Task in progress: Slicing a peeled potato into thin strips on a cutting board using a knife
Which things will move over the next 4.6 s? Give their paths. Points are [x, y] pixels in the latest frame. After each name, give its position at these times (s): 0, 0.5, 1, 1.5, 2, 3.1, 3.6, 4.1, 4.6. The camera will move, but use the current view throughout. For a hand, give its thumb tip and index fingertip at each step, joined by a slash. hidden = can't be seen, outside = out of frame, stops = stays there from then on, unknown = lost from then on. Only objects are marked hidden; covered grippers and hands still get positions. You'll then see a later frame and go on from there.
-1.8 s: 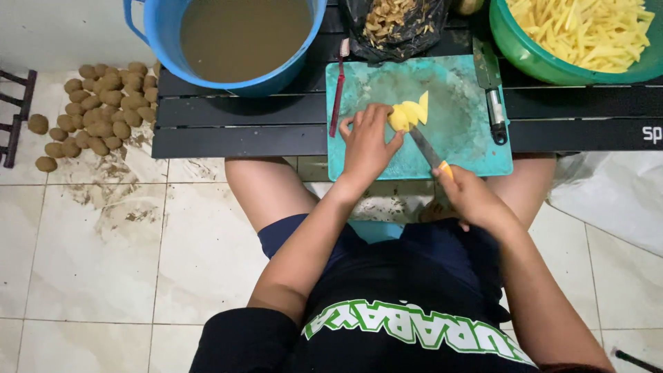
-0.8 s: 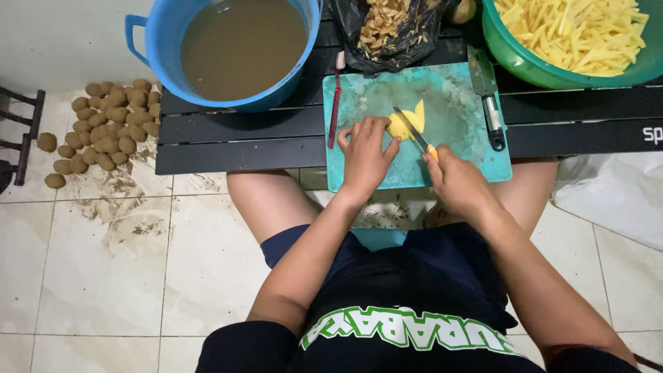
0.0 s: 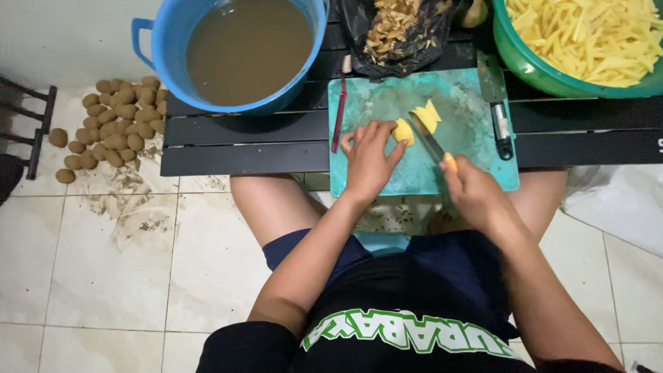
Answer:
knife with orange handle: [435, 148] [420, 146] [418, 149] [424, 158] [444, 149] [440, 153] [413, 164] [416, 152] [413, 150]
peeled potato piece: [403, 132] [402, 133] [402, 132] [402, 129] [403, 132] [399, 137] [397, 146] [399, 142] [395, 139]
left hand: [405, 144]/[396, 128] [403, 141]/[395, 129] [403, 143]/[395, 130] [404, 145]/[395, 128] [399, 144]/[395, 131] [401, 144]/[389, 141] [399, 153]/[391, 142] stops
right hand: [441, 169]/[446, 176] [429, 166]/[438, 175] [423, 172]/[431, 178] [428, 175]/[437, 183] [442, 172]/[448, 175] [444, 171]/[447, 177] [414, 188]/[421, 188] [426, 169]/[428, 167] [423, 169]/[427, 171]

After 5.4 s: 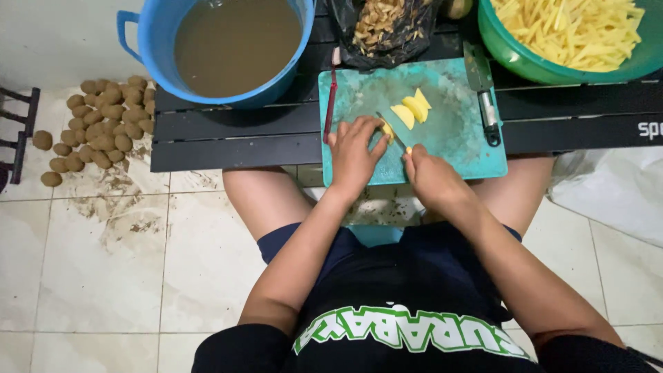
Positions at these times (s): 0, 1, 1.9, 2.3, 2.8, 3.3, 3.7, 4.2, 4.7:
knife with orange handle: [400, 142] [405, 143] [399, 146] [406, 157] [447, 145] [428, 135] [434, 138] [414, 141] [409, 129]
pile of potato slices: [412, 109] [412, 109] [412, 109] [412, 109] [412, 109] [421, 106] [428, 102] stops
left hand: [388, 138]/[383, 127] [383, 136]/[385, 130] [386, 135]/[386, 128] [389, 136]/[385, 130] [382, 138]/[384, 126] [394, 140]/[384, 121] [397, 125]/[387, 108] [389, 135]/[387, 127] [388, 133]/[383, 126]
right hand: [405, 157]/[414, 163] [412, 164]/[421, 168] [404, 166]/[410, 172] [413, 178]/[420, 181] [455, 161]/[456, 176] [438, 148]/[447, 159] [443, 155]/[448, 156] [423, 159]/[426, 157] [420, 144]/[424, 146]

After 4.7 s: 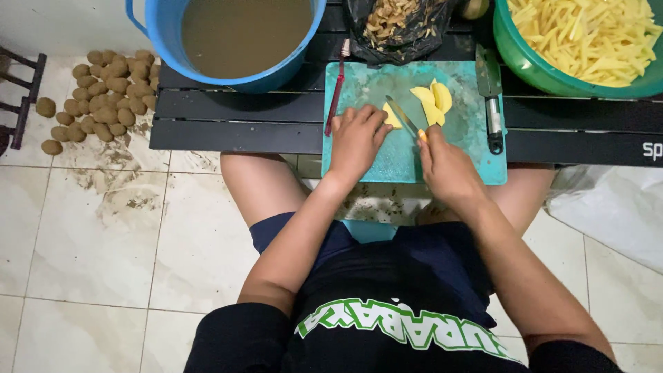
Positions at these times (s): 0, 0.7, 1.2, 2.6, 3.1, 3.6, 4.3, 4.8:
knife with orange handle: [411, 126] [402, 125] [427, 160] [407, 128] [403, 131] [425, 146] [405, 136] [408, 142]
right hand: [421, 142]/[425, 145] [410, 146]/[413, 141] [437, 181]/[441, 181] [415, 148]/[420, 149] [410, 153]/[417, 158] [431, 162]/[440, 173] [409, 155]/[419, 160] [413, 158]/[421, 164]

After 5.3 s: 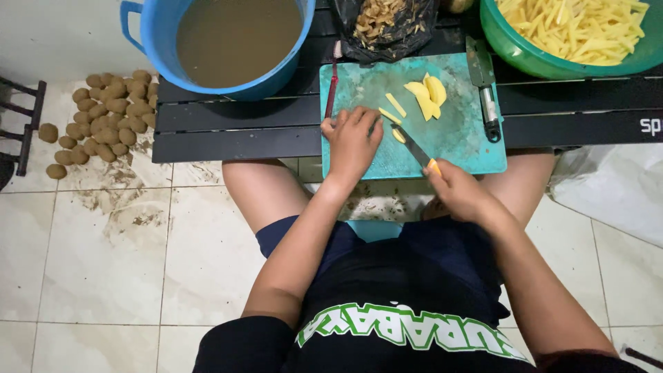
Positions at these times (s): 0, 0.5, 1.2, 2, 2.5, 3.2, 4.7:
knife with orange handle: [420, 154] [447, 139] [446, 141] [427, 156] [414, 159] [402, 162] [458, 137]
left hand: [380, 125]/[379, 121] [395, 141]/[400, 132] [397, 134]/[400, 127] [382, 138]/[379, 135] [380, 138]/[378, 136] [380, 139]/[379, 138] [391, 138]/[392, 125]
right hand: [427, 170]/[434, 180] [451, 158]/[447, 163] [448, 163]/[447, 171] [430, 178]/[432, 179] [423, 179]/[421, 168] [411, 184]/[409, 171] [463, 165]/[466, 151]

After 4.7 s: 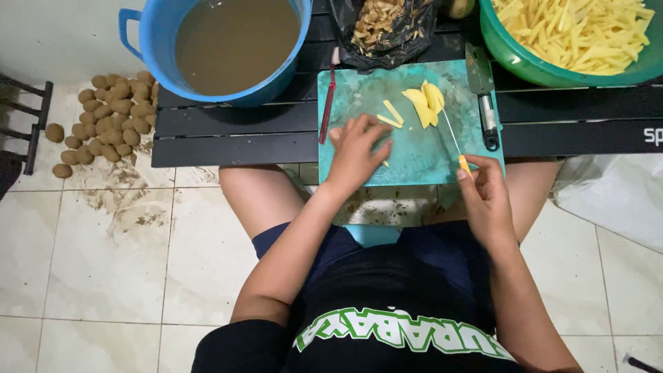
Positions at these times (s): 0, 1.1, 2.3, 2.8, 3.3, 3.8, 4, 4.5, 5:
knife with orange handle: [457, 146] [465, 144] [442, 150] [419, 190] [442, 167] [414, 176] [409, 177] [443, 147] [571, 46]
bunch of thin potato strips: [391, 117] [391, 117] [384, 131] [378, 134] [382, 138] [389, 137] [392, 136] [433, 106] hidden
left hand: [389, 146]/[390, 133] [351, 48]/[361, 46] [380, 134]/[376, 126] [371, 138]/[365, 132] [374, 152]/[372, 141] [386, 149]/[382, 140] [388, 149]/[384, 141] [426, 122]/[422, 113] [515, 4]/outside
right hand: [462, 174]/[465, 160] [471, 170]/[471, 158] [452, 175]/[452, 162] [432, 202]/[422, 192] [462, 180]/[455, 170] [431, 185]/[428, 179] [423, 184]/[420, 179] [461, 159]/[460, 148] [566, 73]/[577, 55]

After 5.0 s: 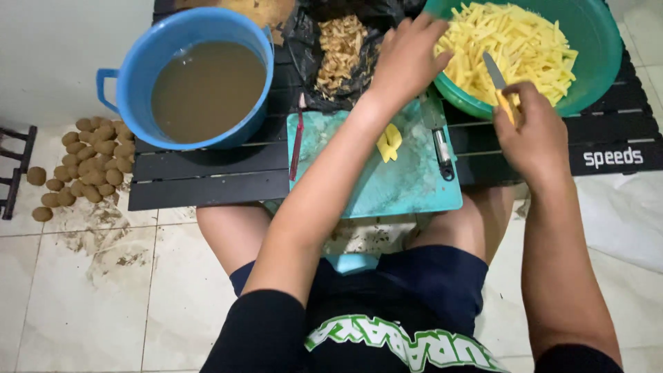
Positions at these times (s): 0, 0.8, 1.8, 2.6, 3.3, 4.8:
knife with orange handle: [499, 88] [508, 169] [417, 173] [373, 187] [359, 177] [388, 198]
potato slice: hidden [380, 146] [347, 170] stops
left hand: [450, 54]/[447, 23] [372, 148]/[381, 137] [334, 169]/[343, 164] [341, 178]/[341, 174] stops
right hand: [498, 110]/[506, 95] [511, 194]/[512, 182] [422, 189]/[424, 173] [384, 206]/[385, 189] [369, 194]/[366, 182] [404, 214]/[400, 197]

